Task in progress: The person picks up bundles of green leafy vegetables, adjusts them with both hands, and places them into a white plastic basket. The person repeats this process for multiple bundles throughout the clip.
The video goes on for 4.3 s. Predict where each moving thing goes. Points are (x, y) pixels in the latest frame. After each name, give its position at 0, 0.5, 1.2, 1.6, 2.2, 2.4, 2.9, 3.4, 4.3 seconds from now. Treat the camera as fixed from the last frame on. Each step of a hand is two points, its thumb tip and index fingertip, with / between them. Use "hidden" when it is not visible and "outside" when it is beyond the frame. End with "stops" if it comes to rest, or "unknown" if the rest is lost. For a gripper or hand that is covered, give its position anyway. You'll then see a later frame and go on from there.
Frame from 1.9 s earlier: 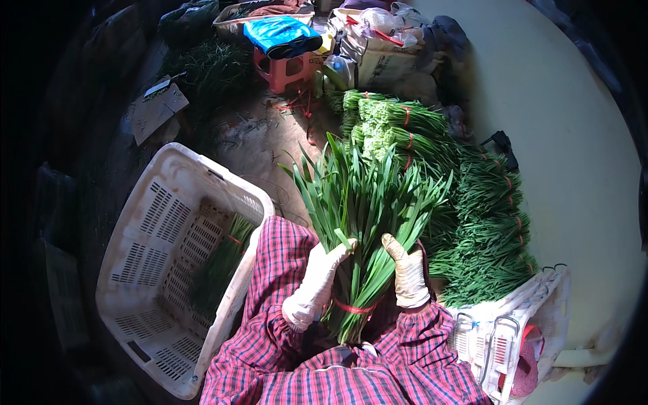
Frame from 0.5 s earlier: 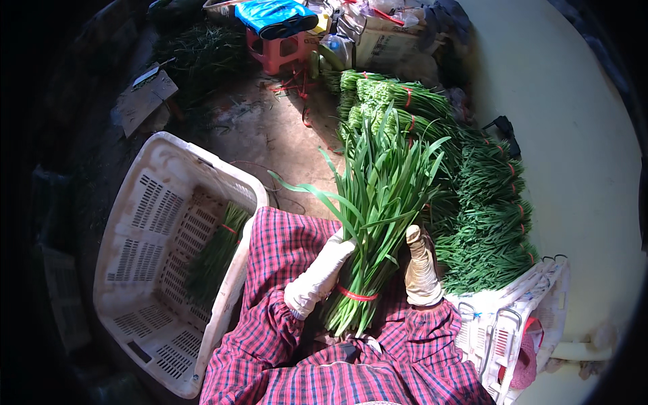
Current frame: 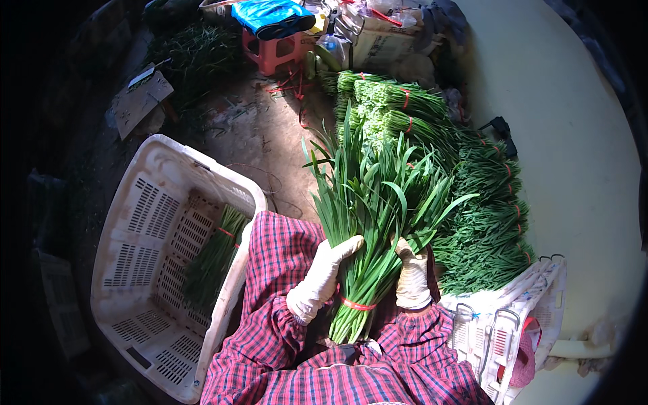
bundle of green chives with red tie: (371, 233) (369, 231) (362, 234) (371, 232) (372, 228) (347, 223) (377, 230) (380, 231) (122, 173)
left hand: (358, 241)/(362, 233) (371, 248)/(371, 231) (370, 244)/(366, 225) (370, 249)/(368, 231) (356, 239)/(356, 228) (326, 209)/(336, 201) (344, 280)/(331, 223) (372, 270)/(365, 209) (229, 226)/(196, 122)
right hand: (395, 242)/(397, 231) (397, 233)/(400, 218) (364, 220)/(369, 203) (443, 179)/(444, 172) (437, 213)/(445, 192) (440, 250)/(427, 223) (417, 273)/(386, 272) (430, 270)/(419, 226) (454, 184)/(468, 133)

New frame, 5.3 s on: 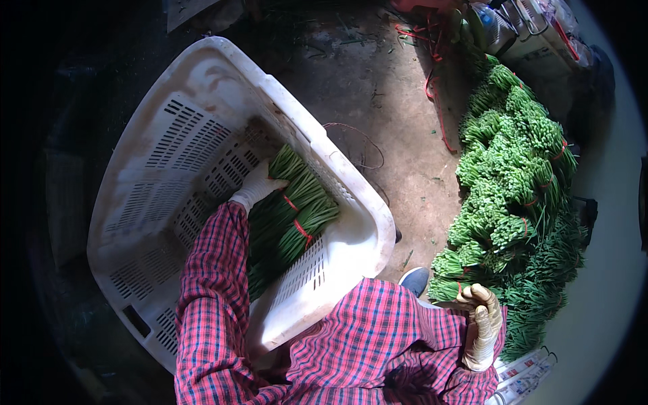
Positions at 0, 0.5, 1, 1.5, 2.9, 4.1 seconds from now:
bundle of green chives with red tie: (261, 202) hidden hidden hidden (241, 210) (241, 210)
bundle of green chives with red tie: hidden (473, 297) (463, 293) (517, 339) (491, 306) (483, 315)
left hand: (284, 184)/(273, 160) (212, 227)/(201, 216) (175, 239)/(173, 222) (377, 380)/(386, 335) (475, 349)/(487, 302) (476, 339)/(477, 325)
right hand: (484, 308)/(478, 285) (466, 319)/(459, 313) (448, 286)/(443, 286) (481, 389)/(482, 362) (510, 319)/(509, 302) (506, 332)/(512, 320)

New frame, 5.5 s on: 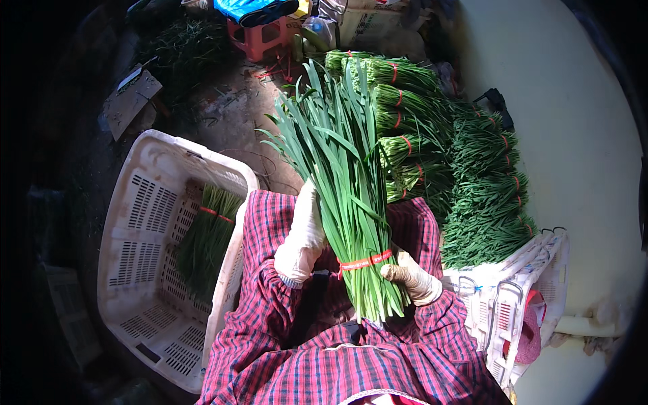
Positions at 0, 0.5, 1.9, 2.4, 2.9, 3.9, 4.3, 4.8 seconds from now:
bundle of green chives with red tie: (349, 197) (389, 219) (57, 204) (174, 225) (193, 227) hidden hidden (181, 230)
bundle of green chives with red tie: (398, 208) (398, 208) (398, 208) (398, 208) (398, 208) (394, 219) (408, 223) (470, 222)
left hand: (313, 172)/(333, 171) (370, 261)/(403, 218) (78, 213)/(62, 181) (196, 215)/(178, 203) (199, 225)/(189, 210) (192, 299)/(180, 296) (169, 277)/(158, 271) (296, 236)/(310, 227)
right hand: (389, 271)/(368, 239) (414, 220)/(382, 222) (355, 203)/(363, 172) (352, 211)/(354, 198) (344, 221)/(342, 208) (373, 211)/(375, 218) (402, 236)/(396, 235) (458, 291)/(444, 268)

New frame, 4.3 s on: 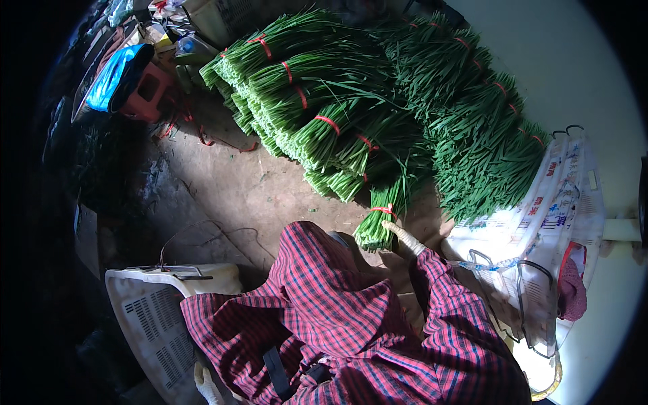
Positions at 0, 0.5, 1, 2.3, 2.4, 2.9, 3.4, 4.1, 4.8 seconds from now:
bundle of green chives with red tie: (387, 200) (446, 204) (282, 269) (303, 279) (303, 280) (311, 270) (305, 252) stops
left hand: (197, 363)/(189, 360) (219, 357)/(232, 332) (243, 277)/(264, 275) (265, 274)/(285, 265) (264, 274)/(284, 266) (265, 279)/(284, 272) (279, 292)/(280, 268) (276, 291)/(283, 270) (273, 281)/(281, 271)
right hand: (385, 221)/(381, 218) (458, 303)/(436, 271) (347, 324)/(336, 282) (279, 249)/(274, 230) (287, 258)/(282, 239) (463, 175)/(438, 134) (322, 266)/(328, 228) (333, 259)/(338, 246) (341, 297)/(349, 247)

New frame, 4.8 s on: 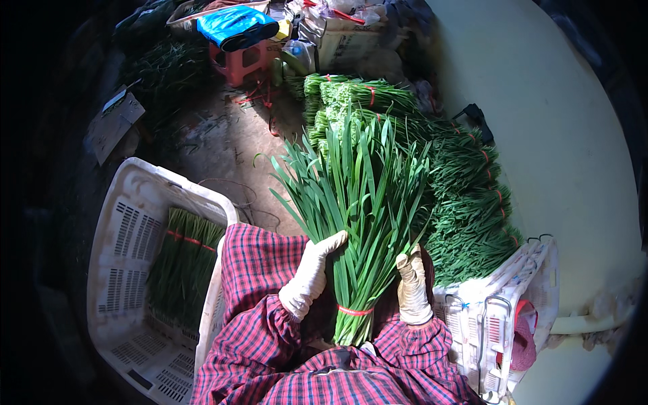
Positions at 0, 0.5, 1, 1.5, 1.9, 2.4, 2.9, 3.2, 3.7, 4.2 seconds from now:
bundle of green chives with red tie: (360, 233) (369, 235) (373, 236) (371, 236) (374, 237) (355, 235) (377, 263) (324, 188) (49, 235) (151, 252)
left hand: (344, 235)/(348, 232) (346, 243)/(349, 240) (352, 246)/(355, 240) (364, 254)/(368, 241) (362, 252)/(363, 239) (300, 196)/(317, 191) (371, 284)/(392, 238) (346, 225)/(326, 170) (65, 229)/(53, 204) (170, 235)/(151, 226)
right hand: (394, 257)/(398, 235) (395, 263)/(423, 233) (417, 189)/(420, 179) (462, 163)/(462, 140) (453, 178)/(459, 154) (393, 290)/(364, 281) (436, 265)/(390, 269) (372, 243)/(386, 189) (326, 224)/(326, 202) (328, 241)/(328, 232)

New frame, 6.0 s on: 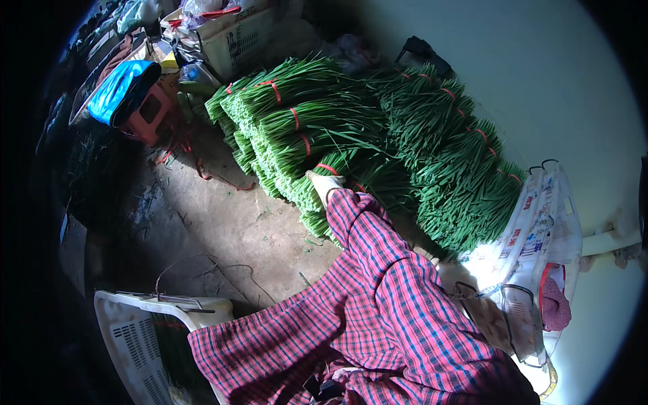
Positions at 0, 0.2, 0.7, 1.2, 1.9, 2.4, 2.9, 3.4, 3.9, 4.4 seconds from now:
bundle of green chives with red tie: (332, 166) (345, 171) outside outside (317, 366) (309, 384) outside outside outside outside
left hand: (184, 385)/(180, 384) (159, 385)/(153, 375) (270, 316)/(292, 297) (281, 323)/(285, 305) (266, 317)/(283, 307) (284, 323)/(286, 309) (291, 320)/(292, 300) (301, 324)/(304, 303) (313, 329)/(309, 302) (303, 330)/(300, 304)
right hand: (306, 173)/(345, 180) (324, 173)/(326, 181) (365, 376)/(331, 333) (337, 298)/(331, 286) (324, 283)/(305, 275) (300, 333)/(300, 281) (332, 298)/(329, 286) (318, 285)/(304, 262) (330, 279)/(328, 269) (360, 264)/(363, 250)

